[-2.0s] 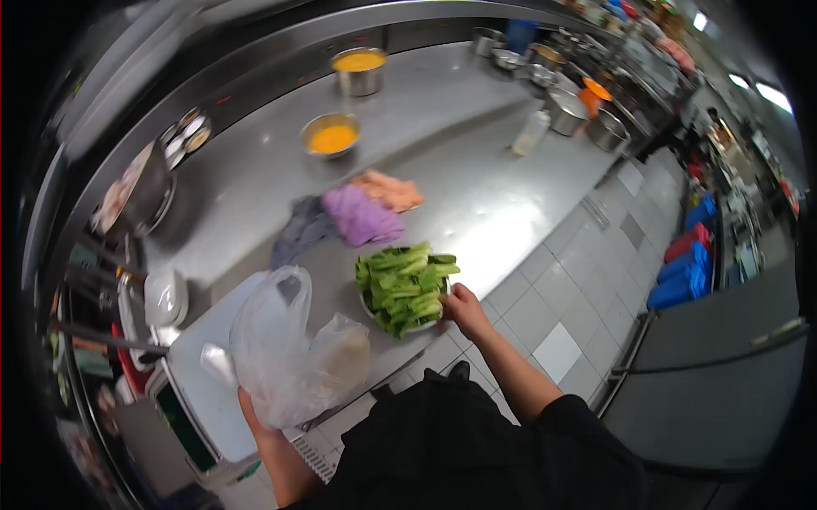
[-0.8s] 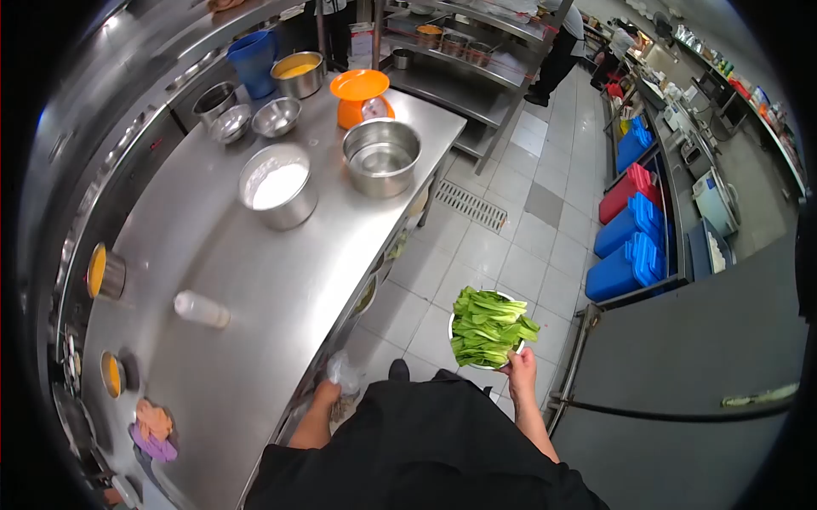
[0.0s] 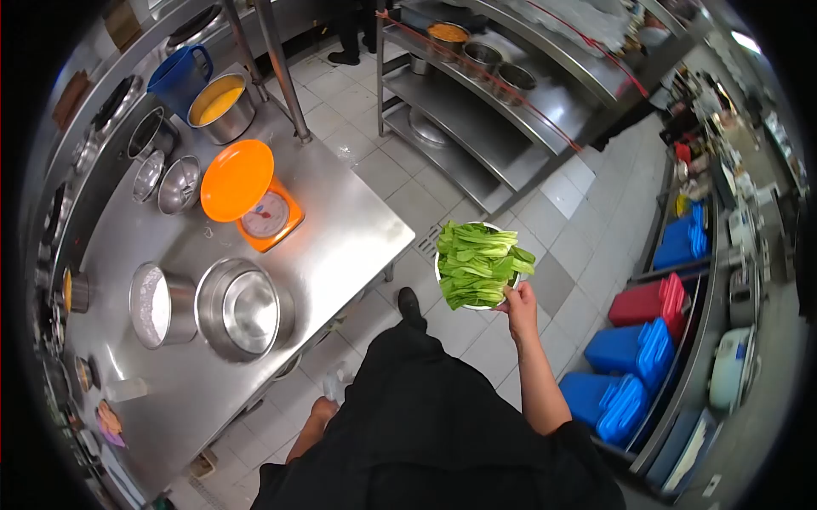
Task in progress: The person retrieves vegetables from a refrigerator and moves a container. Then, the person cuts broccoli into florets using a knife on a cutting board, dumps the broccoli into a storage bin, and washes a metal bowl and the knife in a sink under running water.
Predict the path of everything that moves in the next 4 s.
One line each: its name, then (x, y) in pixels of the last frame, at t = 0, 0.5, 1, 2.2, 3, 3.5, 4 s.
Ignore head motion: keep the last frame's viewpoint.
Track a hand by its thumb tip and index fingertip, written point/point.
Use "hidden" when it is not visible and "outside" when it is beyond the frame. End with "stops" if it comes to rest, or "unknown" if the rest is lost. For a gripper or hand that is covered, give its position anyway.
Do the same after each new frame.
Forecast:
bowl of leafy greens: (480, 265) (465, 130) (394, 61) outside outside outside outside
clear plastic bag of brownish vegetables: (336, 386) hidden hidden hidden (290, 7) outside outside
left hand: (337, 398)/(334, 400) (387, 305)/(381, 307) (415, 241)/(415, 253) (271, 71)/(268, 78) (291, 6)/(289, 10) outside outside
right hand: (507, 283)/(509, 287) (490, 140)/(492, 142) (413, 67)/(415, 69) (344, 3)/(346, 4) outside outside outside

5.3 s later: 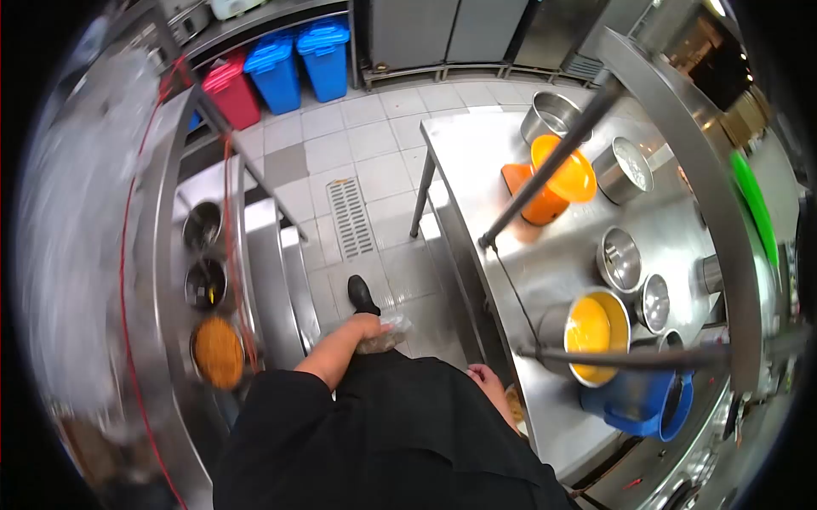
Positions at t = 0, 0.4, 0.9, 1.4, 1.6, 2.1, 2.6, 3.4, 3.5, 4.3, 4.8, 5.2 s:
clear plastic bag of brownish vegetables: (383, 335) (358, 189) (371, 96) (419, 50) (443, 43) (521, 34) (563, 40) (638, 47) (642, 48) (667, 69) (664, 61) (666, 48)
glass refrigerator door: hidden hidden hidden (640, 30) (640, 30) (640, 30) (640, 30) (640, 30) (640, 30) (648, 23) (653, 22) (668, 26)
left hand: (394, 323)/(374, 326) (369, 164)/(354, 179) (391, 78)/(375, 88) (437, 43)/(422, 46) (457, 36)/(441, 37) (533, 29)/(522, 31) (572, 35)/(561, 35) (644, 48)/(639, 49) (651, 48)/(647, 50) (652, 20)/(646, 16) (652, 25)/(648, 21) (666, 45)/(666, 43)
right hand: (469, 367)/(471, 362) (442, 114)/(443, 113) (470, 96)/(472, 97) (504, 18)/(506, 21) (536, 18)/(537, 22) (549, 78)/(545, 79) (602, 85)/(599, 86) (646, 43)/(647, 44) (648, 47)/(650, 47) (670, 66)/(671, 68) (668, 58)/(667, 59) (670, 45)/(668, 44)

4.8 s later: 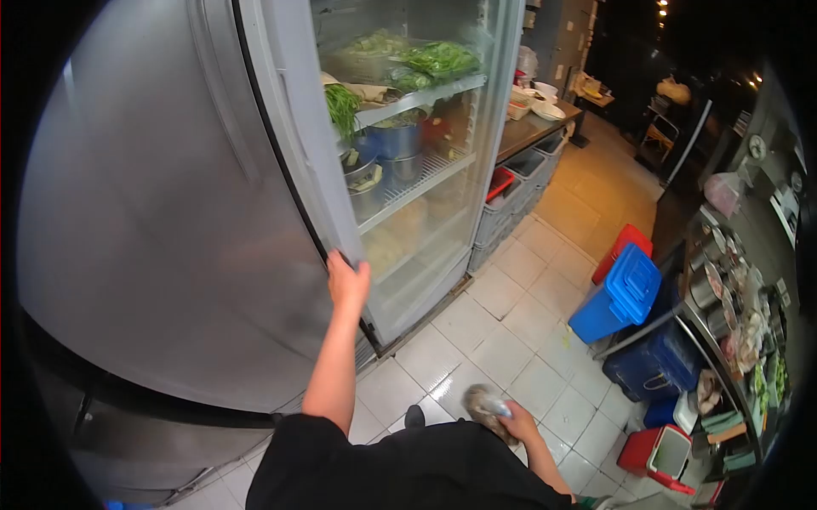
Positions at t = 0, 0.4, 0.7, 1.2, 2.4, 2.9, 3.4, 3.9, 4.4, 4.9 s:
clear plastic bag of brownish vegetables: (489, 411) (483, 368) (459, 261) (377, 69) (367, 70) stops
glass refrigerator door: (406, 159) (483, 138) (609, 153) (573, 145) (545, 106) stops
steel pot of chopped cabbage: (397, 135) (397, 135) (397, 135) (397, 135) (409, 139) (451, 129) (490, 162) (503, 205) (538, 253) (526, 303)
steel pot of chopped green vegetables: (402, 168) (402, 168) (402, 168) (402, 168) (402, 168) (402, 168) (415, 151) (434, 145) (460, 248) (481, 318)
left hand: (363, 258)/(338, 246) (476, 366)/(477, 343) (446, 254)/(441, 234) (368, 40)/(357, 36) (452, 241)/(444, 238) (440, 186)/(423, 174) (445, 146)/(430, 143) (450, 140)/(436, 136) (449, 231)/(442, 220) (489, 318)/(490, 302)
right hand: (500, 412)/(502, 400) (501, 357)/(492, 343) (568, 305)/(559, 301) (622, 296)/(608, 289) (427, 103)/(426, 106) (471, 109)/(468, 111) (516, 145)/(521, 150) (529, 182)/(536, 189) (564, 239)/(565, 246) (558, 289)/(563, 299)

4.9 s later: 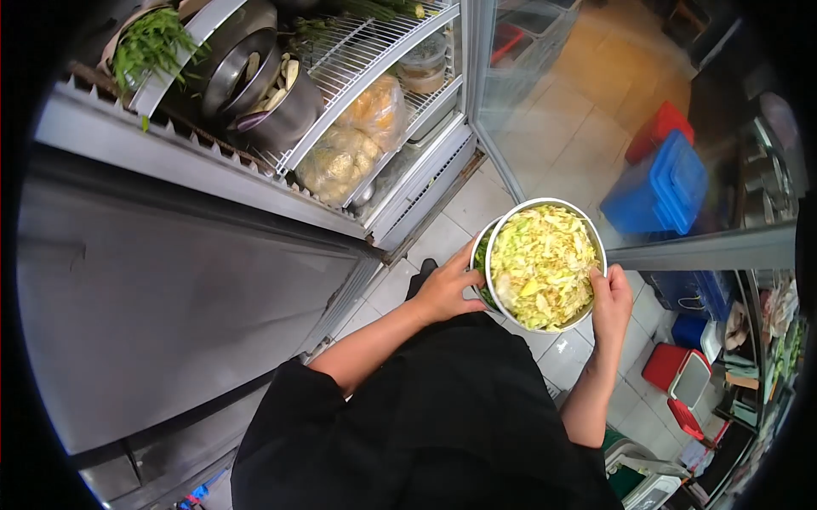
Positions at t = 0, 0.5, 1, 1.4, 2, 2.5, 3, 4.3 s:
glass refrigerator door: (619, 127) (629, 93) (657, 95) (657, 91) (626, 47) stops
steel pot of chopped cabbage: (544, 266) (549, 291) (477, 336) (443, 311) (375, 249) (366, 191) (388, 171) (330, 212)
clear plastic bag of pale cabbage: outside outside outside outside outside outside outside (485, 276)
left hand: (483, 300)/(484, 274) (493, 328)/(496, 292) (447, 379)/(435, 349) (419, 363)/(404, 332) (360, 303)/(341, 269) (358, 241)/(333, 213) (389, 217)/(366, 200) (330, 268)/(312, 241)
right hand: (597, 266)/(603, 285) (711, 259)/(703, 250) (709, 307)/(703, 266) (712, 299)/(702, 261) (471, 102)/(479, 82) outside outside (494, 254)/(496, 245)

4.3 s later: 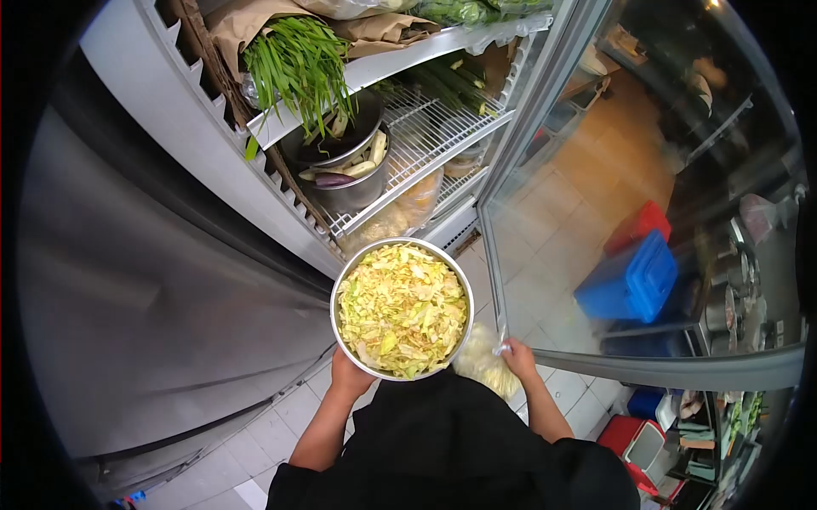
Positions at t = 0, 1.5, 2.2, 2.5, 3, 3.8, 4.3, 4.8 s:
glass refrigerator door: (638, 210) (652, 360) (569, 508) hidden hidden hidden hidden hidden
steel pot of chopped cabbage: (402, 310) (366, 474) outside outside outside outside outside outside
clear plastic bag of pale cabbage: (485, 361) (504, 402) (431, 462) hidden hidden (304, 484) (303, 495) outside
left hand: (391, 357)/(378, 330) (401, 502)/(375, 496) outside outside outside outside outside outside
right hand: (504, 348)/(506, 341) (520, 422)/(518, 418) (431, 478)/(425, 471) (418, 471)/(414, 463) (332, 463)/(327, 456) (300, 497)/(297, 491) outside outside

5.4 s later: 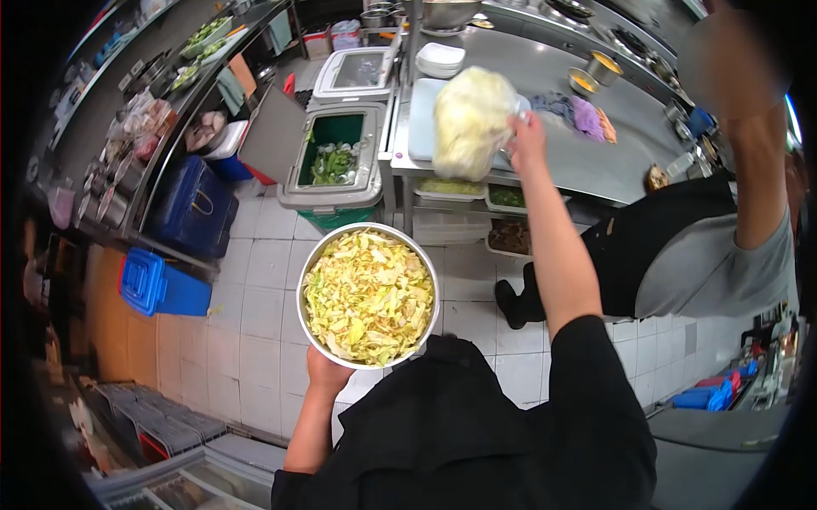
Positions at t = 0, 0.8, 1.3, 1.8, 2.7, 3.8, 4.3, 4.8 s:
steel pot of chopped cabbage: (368, 296) (399, 235) (446, 220) hidden hidden hidden hidden hidden
steel pot of chopped green vegetables: hidden (360, 249) (357, 256) (343, 248) (484, 214) hidden hidden hidden
clear plastic bag of pale cabbage: (474, 121) (457, 96) (457, 96) (457, 96) (457, 96) (457, 96) (457, 87) (514, 99)
left hand: (368, 346)/(349, 322) (378, 283)/(371, 257) (348, 284)/(337, 272) (335, 278)/(323, 268) (468, 222)/(466, 205) (483, 90)/(480, 82) (482, 52)/(474, 51) (539, 49)/(536, 52)
right hand: (509, 115)/(512, 110) (432, 210)/(443, 213) (470, 224)/(472, 231) (451, 180)/(451, 176) (503, 222)/(500, 225) (527, 219)/(529, 226) (533, 313)/(530, 320) (582, 190)/(584, 188)

